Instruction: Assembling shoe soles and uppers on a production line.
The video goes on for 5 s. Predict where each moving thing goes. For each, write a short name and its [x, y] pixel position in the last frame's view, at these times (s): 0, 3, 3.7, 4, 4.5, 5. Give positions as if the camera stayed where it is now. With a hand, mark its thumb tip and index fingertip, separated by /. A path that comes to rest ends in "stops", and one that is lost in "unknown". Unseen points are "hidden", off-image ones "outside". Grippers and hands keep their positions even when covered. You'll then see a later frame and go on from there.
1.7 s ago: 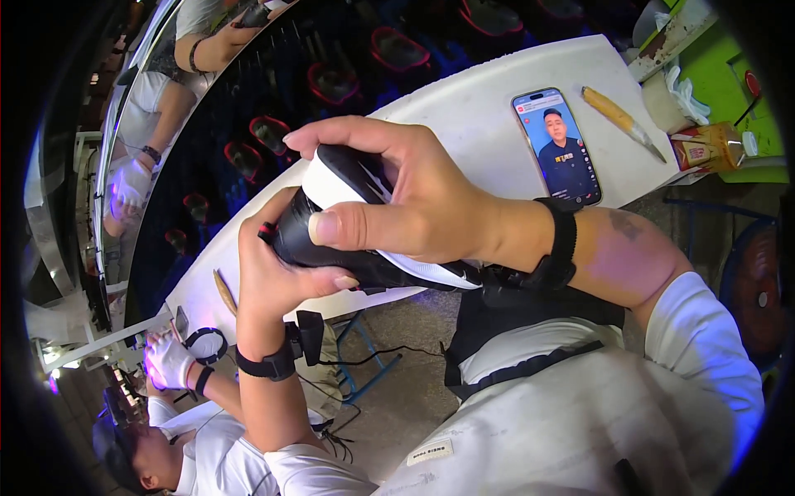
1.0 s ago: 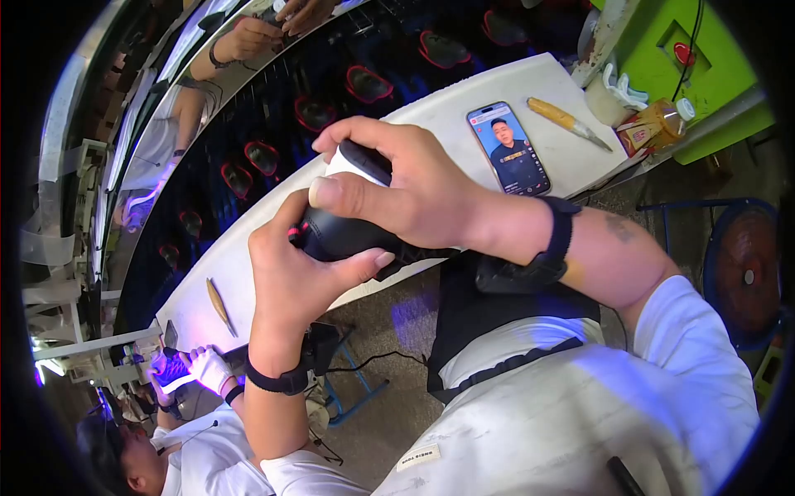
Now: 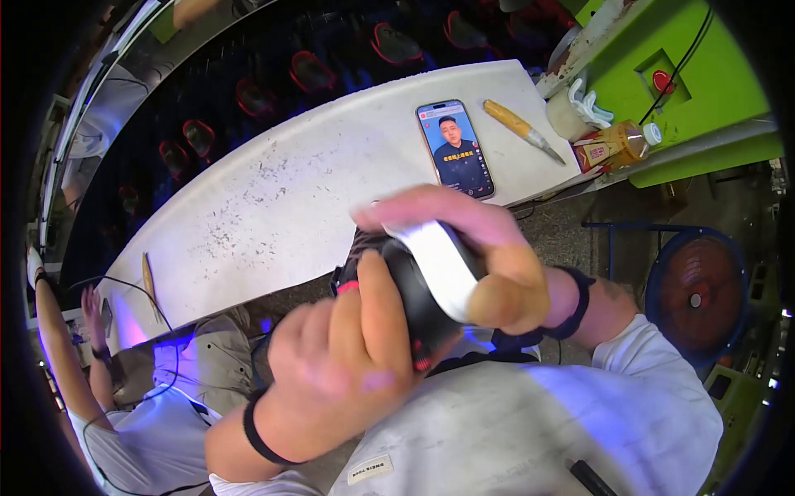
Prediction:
black shoe upper with pink laces: hidden [235, 209] [355, 234] [384, 255] [395, 277] [425, 235]
white shoe sole with black tread: hidden [373, 217] [387, 306] [420, 321] [428, 351] [461, 296]
left hand: [432, 327]/[367, 262] [298, 233]/[268, 205] [344, 332]/[311, 264] [411, 342]/[363, 331] [421, 351]/[376, 356] [481, 313]/[413, 294]
right hand: [495, 293]/[389, 200] [385, 213]/[394, 196] [391, 308]/[411, 280] [431, 342]/[460, 294] [445, 361]/[474, 315] [532, 232]/[465, 241]

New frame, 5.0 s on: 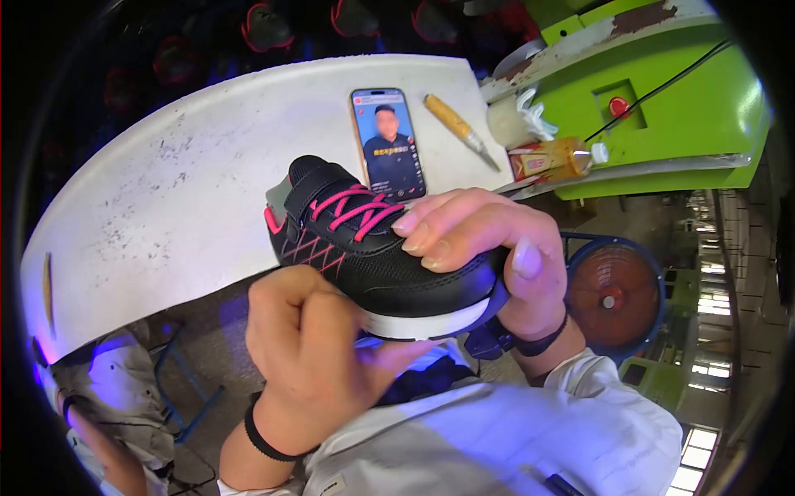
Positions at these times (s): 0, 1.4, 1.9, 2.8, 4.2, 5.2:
black shoe upper with pink laces: [366, 248] [281, 331] [245, 297] [255, 144] [245, 209] [328, 343]
white shoe sole with black tread: [416, 325] [334, 400] [282, 374] [378, 154] [279, 126] [383, 314]
left hand: [426, 336]/[349, 321] [353, 457]/[249, 423] [282, 416]/[208, 363] [290, 288]/[162, 116] [282, 254]/[195, 195] [372, 363]/[264, 295]
right hand: [524, 253]/[425, 258] [339, 392]/[350, 349] [293, 346]/[305, 317] [456, 53]/[362, 17] [332, 78]/[238, 71] [421, 399]/[328, 297]

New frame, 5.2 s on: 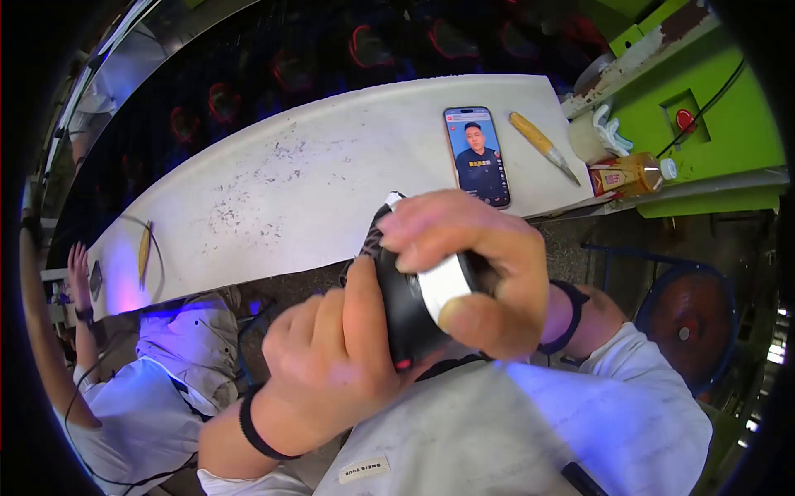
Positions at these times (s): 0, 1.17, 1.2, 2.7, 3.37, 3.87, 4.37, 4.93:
black shoe upper with pink laces: [404, 298] [331, 244] [318, 252] [293, 242] [305, 296] [290, 230] [349, 207] outside
white shoe sole with black tread: [447, 283] [347, 296] [338, 303] [333, 298] [344, 336] [300, 261] [360, 241] [419, 6]
knife with yellow handle: [542, 145] [542, 145] [542, 145] [370, 135] [306, 101] [300, 135] [544, 109] [546, 119]
left hand: [437, 329]/[364, 260] [354, 355]/[281, 208] [367, 372]/[279, 221] [355, 322]/[309, 203] [373, 325]/[297, 236] [316, 272]/[253, 173] [311, 256]/[269, 203] [236, 164]/[225, 136]
right hand: [457, 340]/[408, 261] [373, 301]/[354, 188] [362, 293]/[340, 186] [405, 60]/[367, 52] [269, 90]/[264, 130] [357, 38]/[288, 66] [543, 118]/[543, 99] [550, 85]/[502, 33]

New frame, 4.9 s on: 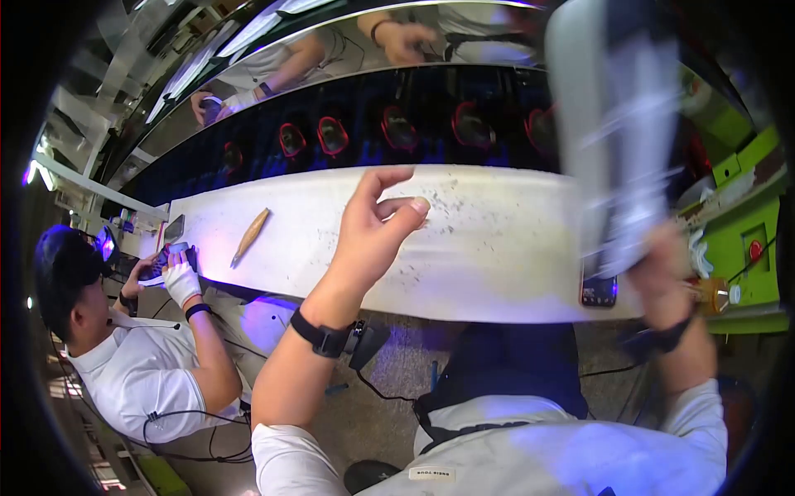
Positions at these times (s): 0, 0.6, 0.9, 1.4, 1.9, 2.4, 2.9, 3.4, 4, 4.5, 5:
black shoe upper with pink laces: [397, 124] [307, 145] [335, 178] [402, 236] [405, 235] [405, 235] [453, 226] [558, 295] [526, 349] [547, 335] [576, 303]
white shoe sole with black tread: hidden [248, 34] [248, 34] [248, 34] [229, 60] [589, 244] [594, 347] [586, 343] [549, 402] [566, 390] [584, 343]
white shoe sole with black tread: hidden outside [342, 6] outside outside outside outside hidden hidden hidden hidden
white shoe sole with black tread: hidden outside [280, 13] outside outside outside outside hidden hidden hidden hidden
left hand: [416, 199]/[402, 170] [319, 138]/[301, 135] [320, 207]/[310, 180] [373, 257]/[342, 222] [358, 247]/[335, 224] [425, 302]/[419, 269] [453, 230]/[447, 193] [562, 377]/[522, 336] [536, 417]/[503, 393] [543, 398]/[519, 393] [567, 361]/[534, 336]

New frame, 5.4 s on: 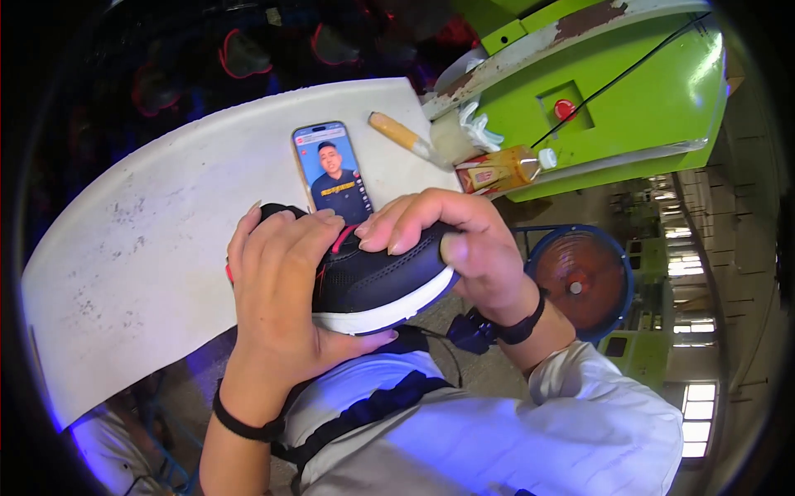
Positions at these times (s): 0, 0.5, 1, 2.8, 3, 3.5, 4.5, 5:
black shoe upper with pink laces: [360, 267] [248, 385] [247, 389] [155, 280] [161, 272] [142, 273] [166, 227] [232, 244]
white shoe sole with black tread: [391, 312] [312, 422] [335, 442] [209, 208] [208, 227] [218, 176] [219, 197] [241, 151]
left hand: [386, 331]/[333, 221] outside/[223, 462] outside/[270, 485] [194, 290]/[131, 216] [190, 293]/[138, 225] [147, 308]/[106, 229] [203, 266]/[140, 201] [252, 287]/[173, 217]
right hand: [460, 250]/[392, 246] [315, 397]/[312, 348] [323, 437]/[343, 391] [280, 63]/[178, 66] [178, 189]/[189, 75] [281, 88]/[236, 75] [224, 78]/[189, 73] [293, 145]/[215, 109]

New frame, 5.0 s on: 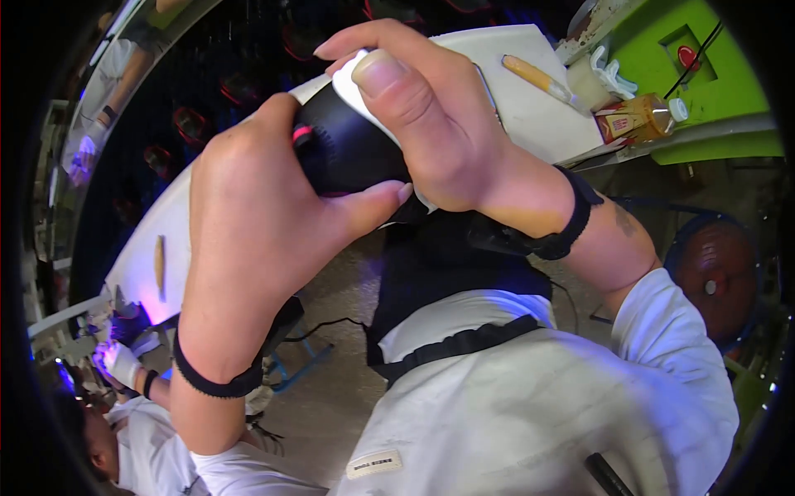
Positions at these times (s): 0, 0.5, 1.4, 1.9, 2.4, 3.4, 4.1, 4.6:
black shoe upper with pink laces: [348, 149] [433, 261] [301, 249] hidden hidden hidden hidden hidden
white shoe sole with black tread: [366, 93] [483, 239] [320, 283] hidden hidden hidden hidden hidden
white shoe sole with black tread: hidden hidden hidden hidden hidden [403, 165] [400, 283] [422, 346]
black shoe upper with pink laces: hidden hidden hidden [164, 146] [168, 158] [229, 185] [269, 276] [357, 286]
left hand: [368, 188]/[307, 136] [452, 301]/[385, 238] [287, 303]/[240, 248] [211, 156]/[217, 154] [180, 145]/[170, 161] [321, 171]/[293, 146] [406, 319]/[354, 297] [419, 372]/[360, 349]
right hand: [363, 74]/[328, 64] [500, 269]/[447, 201] [365, 270]/[322, 195] unknown

